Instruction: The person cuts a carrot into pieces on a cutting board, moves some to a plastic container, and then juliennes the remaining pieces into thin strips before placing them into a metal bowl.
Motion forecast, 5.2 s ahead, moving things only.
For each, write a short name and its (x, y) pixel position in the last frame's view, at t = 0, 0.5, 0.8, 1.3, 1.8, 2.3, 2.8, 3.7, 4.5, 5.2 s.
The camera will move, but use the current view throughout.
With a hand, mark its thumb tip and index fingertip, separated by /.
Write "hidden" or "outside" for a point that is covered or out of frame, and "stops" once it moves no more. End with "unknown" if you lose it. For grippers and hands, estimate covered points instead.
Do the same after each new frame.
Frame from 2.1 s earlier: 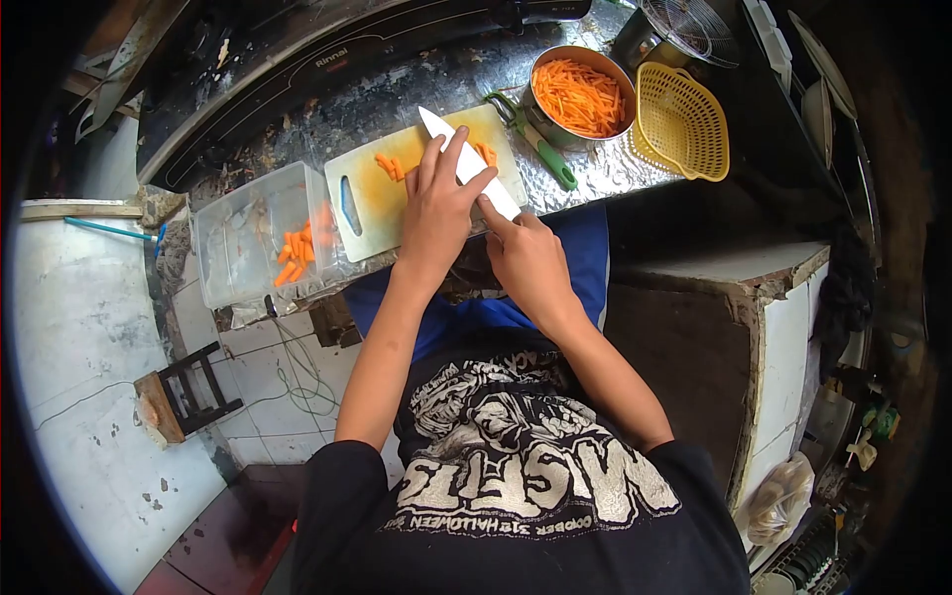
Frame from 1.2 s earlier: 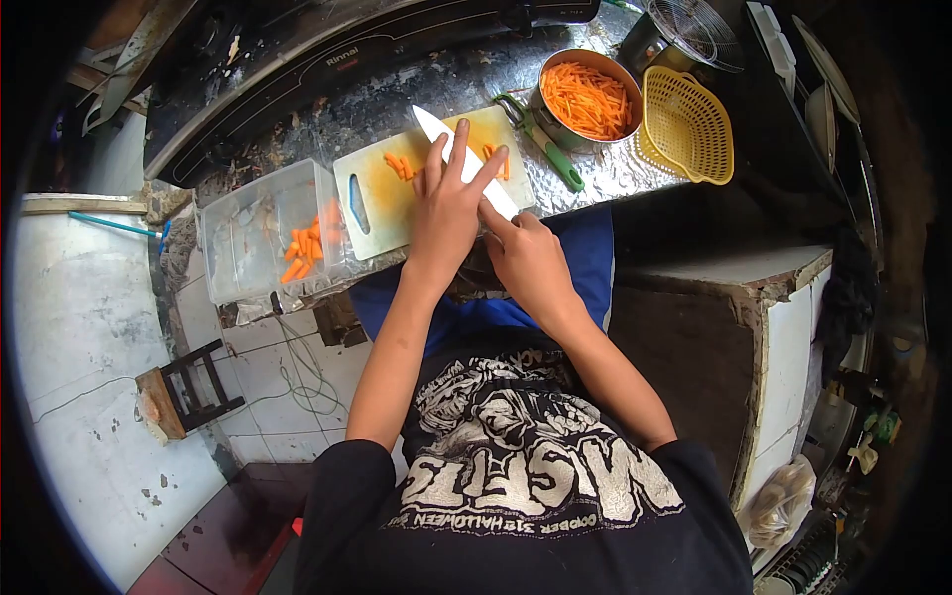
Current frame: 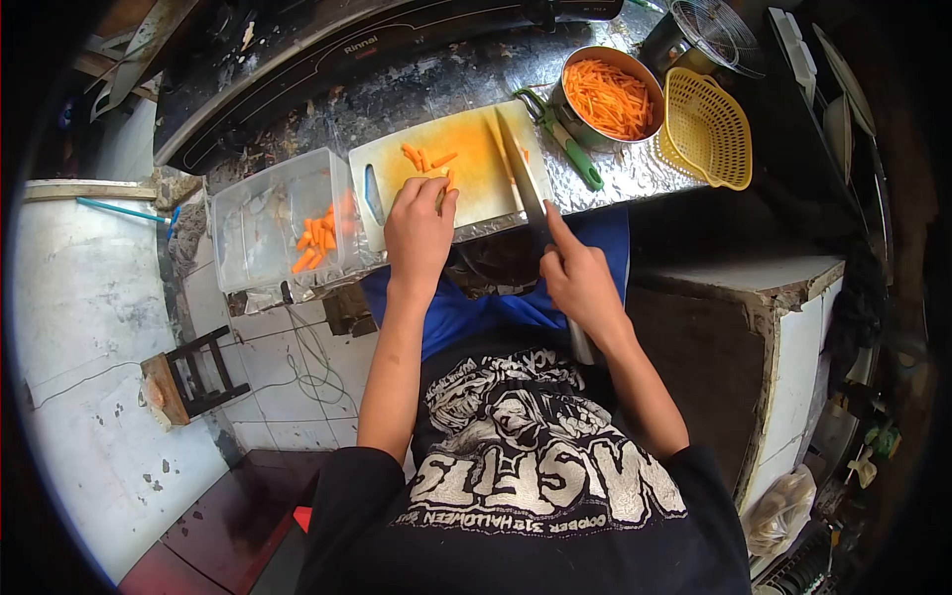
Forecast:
large steel kitchen knife: (531, 205) (528, 196) (507, 192) (495, 190) (495, 167) (482, 158) (493, 166) (512, 167) (514, 177) (515, 189)
thin carrot slice: (449, 180) (481, 168) (481, 169) (482, 167) (478, 167) (477, 168) hidden hidden hidden hidden
left hand: (451, 192)/(445, 185) (472, 170)/(465, 156) (476, 174)/(474, 160) (474, 176)/(474, 168) (476, 175)/(474, 167) (471, 175)/(471, 169) (477, 175)/(473, 168) (484, 177)/(481, 171) (483, 179)/(515, 152) (486, 184)/(520, 154)
right hand: (547, 255)/(548, 206) (546, 252)/(546, 199) (515, 259)/(528, 196) (501, 261)/(515, 199) (503, 228)/(513, 169) (483, 225)/(499, 165) (500, 223)/(514, 162) (520, 214)/(525, 156) (520, 238)/(514, 195) (521, 244)/(509, 203)

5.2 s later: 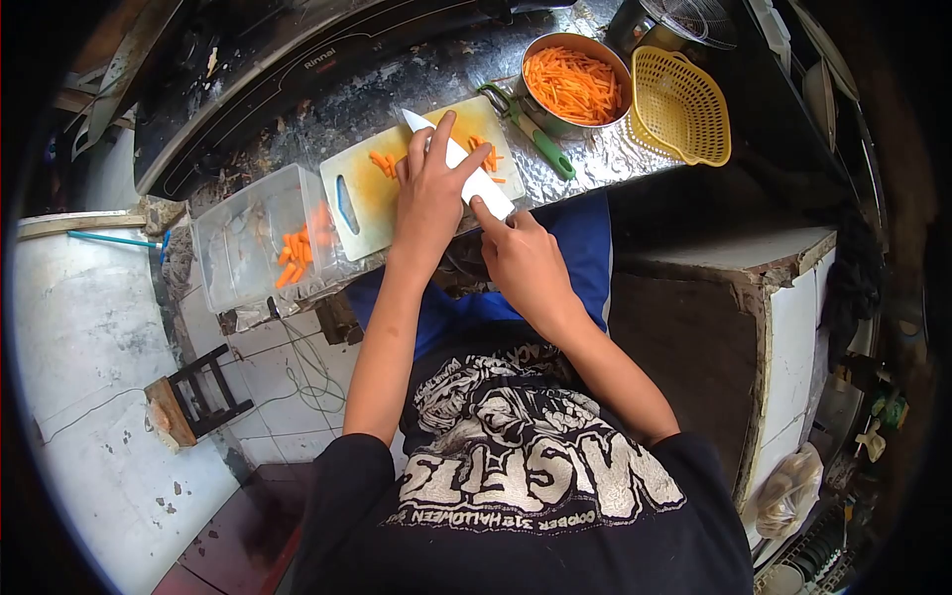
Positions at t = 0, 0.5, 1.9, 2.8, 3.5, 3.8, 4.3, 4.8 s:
large steel kitchen knife: (482, 186) (478, 190) (441, 191) (432, 178) (438, 156) (434, 182) (430, 141) (468, 168)
thin carrot slice: hidden (411, 161) (430, 178) (429, 177) (429, 176) (431, 180) hidden hidden
left hand: (454, 184)/(485, 150) (398, 166)/(395, 147) (424, 186)/(421, 174) (422, 187)/(421, 181) (424, 186)/(424, 178) (423, 187)/(420, 182) (426, 188)/(423, 181) (444, 185)/(446, 168)
right hand: (492, 241)/(477, 201) (494, 245)/(492, 201) (457, 259)/(459, 197) (446, 244)/(450, 178) (454, 214)/(454, 152) (451, 247)/(455, 184) (439, 196)/(439, 138) (478, 228)/(477, 184)

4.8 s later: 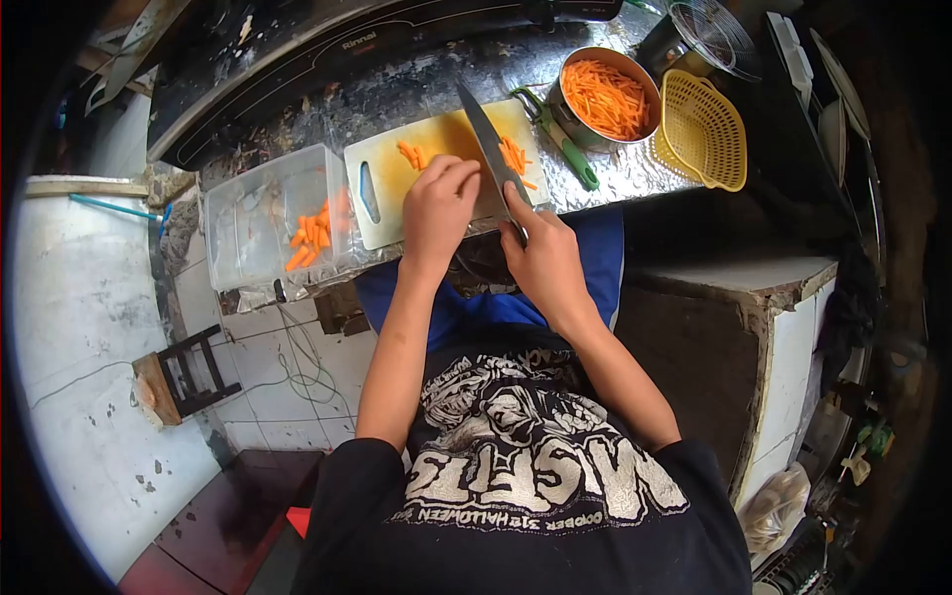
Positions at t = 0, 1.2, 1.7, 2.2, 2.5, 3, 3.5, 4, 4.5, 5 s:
large steel kitchen knife: (501, 168) (504, 180) (493, 197) (588, 173) (536, 184) (472, 182) (462, 162) (462, 169) (462, 161) (485, 155)
thin carrot slice: hidden hidden (417, 157) (416, 158) (458, 171) (460, 172) (458, 171) (458, 171) (457, 171) hidden
left hand: (474, 183)/(478, 166) (488, 192)/(521, 163) (400, 175)/(396, 149) (426, 170)/(415, 146) (461, 189)/(451, 164) stops
right hand: (505, 229)/(508, 185) (509, 232)/(498, 194) (515, 260)/(516, 213) (595, 217)/(593, 177) (552, 232)/(551, 187) (482, 250)/(492, 188) (467, 229)/(481, 167) (471, 236)/(482, 176) (473, 219)/(485, 157) (500, 222)/(504, 164)

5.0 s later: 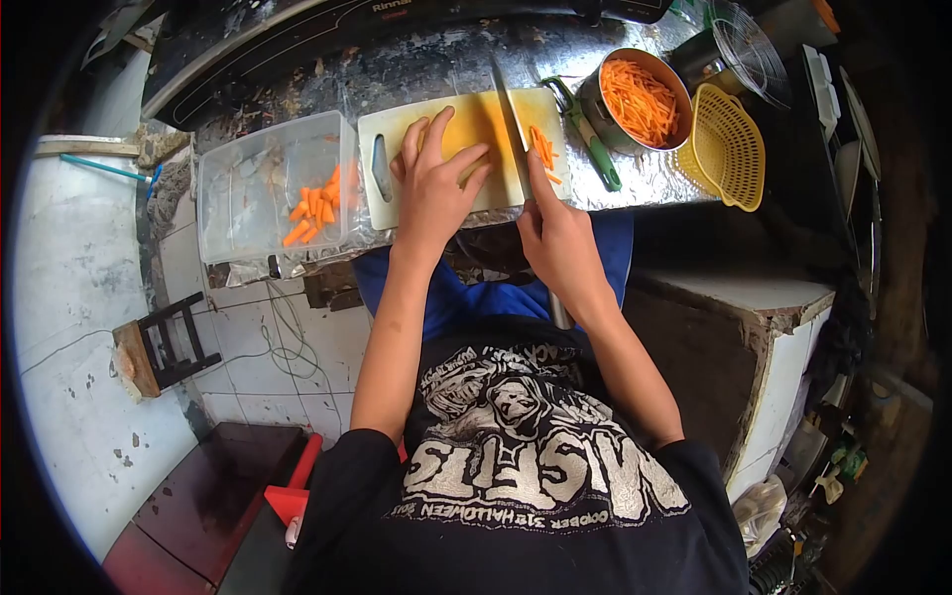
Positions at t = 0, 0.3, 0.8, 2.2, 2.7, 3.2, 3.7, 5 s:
large steel kitchen knife: (518, 144) (527, 154) (535, 169) (543, 176) (503, 199) (588, 192) (531, 177) (478, 169)
thin carrot slice: hidden hidden hidden hidden (435, 135) (439, 127) (488, 153) (488, 152)
thin carrot slice: hidden hidden hidden hidden (428, 127) (430, 132) (478, 152) hidden
left hand: (481, 171)/(480, 151) (495, 172)/(504, 155) (501, 166)/(535, 141) (514, 172)/(561, 134) (411, 163)/(407, 133) (443, 137)/(426, 114) (481, 168)/(474, 139) (461, 176)/(457, 158)
right hand: (525, 216)/(536, 156) (533, 226)/(532, 170) (537, 234)/(530, 185) (540, 236)/(533, 187) (519, 261)/(524, 197) (598, 240)/(602, 186) (549, 243)/(555, 183) (488, 247)/(499, 180)

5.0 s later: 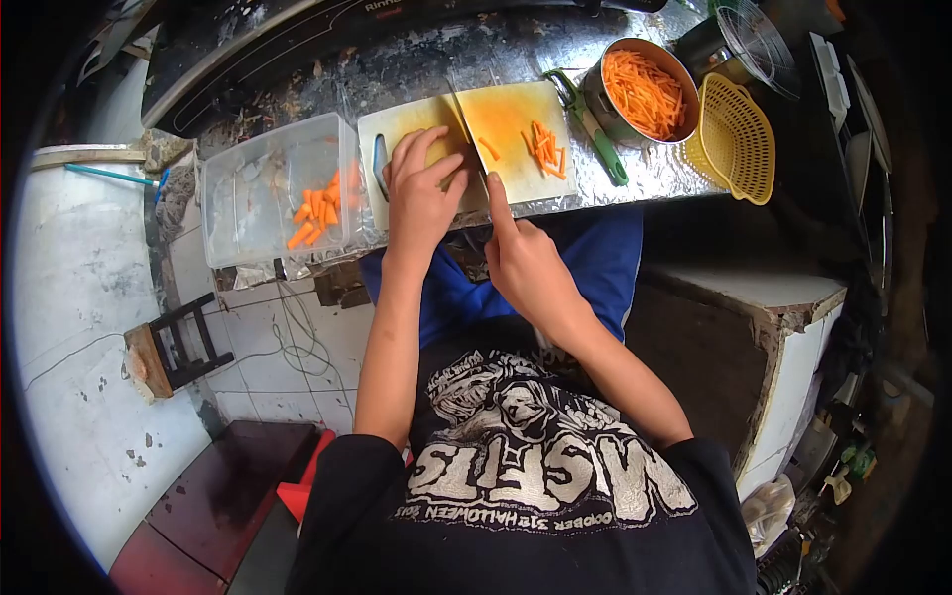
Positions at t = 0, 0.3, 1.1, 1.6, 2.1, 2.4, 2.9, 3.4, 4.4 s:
large steel kitchen knife: (479, 167) (478, 146) (477, 125) (513, 135) (539, 138) (536, 155) (538, 167) (529, 202) (514, 187)
thin carrot slice: (489, 149) hidden hidden (490, 154) (523, 148) hidden hidden hidden hidden
left hand: (463, 173)/(458, 156) (467, 172)/(461, 153) (461, 171)/(459, 155) (486, 181)/(485, 161) (514, 165)/(518, 143) (498, 160)/(535, 138) (509, 164)/(553, 143) (480, 152)/(479, 142) (483, 175)/(476, 156)
right hand: (491, 245)/(500, 177) (495, 217)/(496, 151) (482, 190)/(493, 125) (528, 199)/(524, 139) (554, 213)/(551, 154) (544, 223)/(534, 173) (542, 227)/(528, 178) (551, 271)/(555, 214) (530, 261)/(536, 198)

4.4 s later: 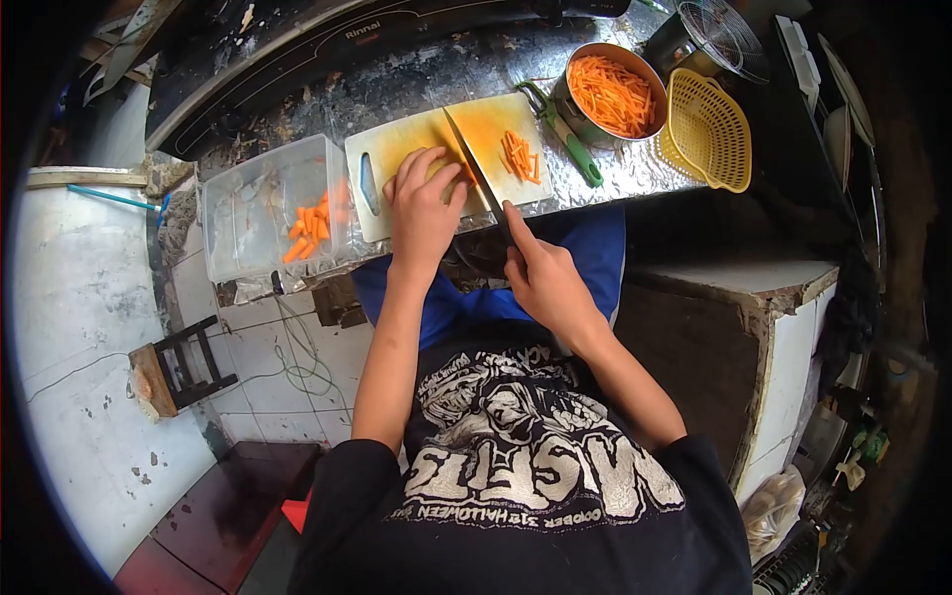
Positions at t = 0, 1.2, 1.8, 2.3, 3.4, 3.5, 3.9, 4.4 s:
large steel kitchen knife: (488, 193) (489, 149) (519, 178) (527, 180) (548, 179) (546, 178) (560, 182) (541, 184)
thick carrot chunk: hidden hidden hidden hidden (309, 213) (321, 204) (293, 190) (451, 176)
left hand: (461, 185)/(453, 168) (466, 186)/(461, 166) (483, 165)/(502, 142) (490, 175)/(527, 152) (309, 213)/(305, 193) (324, 213)/(320, 197) (289, 200)/(288, 185) (461, 181)/(449, 160)
right hand: (508, 262)/(509, 202) (498, 208)/(502, 149) (532, 244)/(525, 198) (538, 245)/(528, 201) (554, 229)/(559, 185) (553, 229)/(558, 185) (566, 233)/(575, 191) (550, 243)/(557, 197)

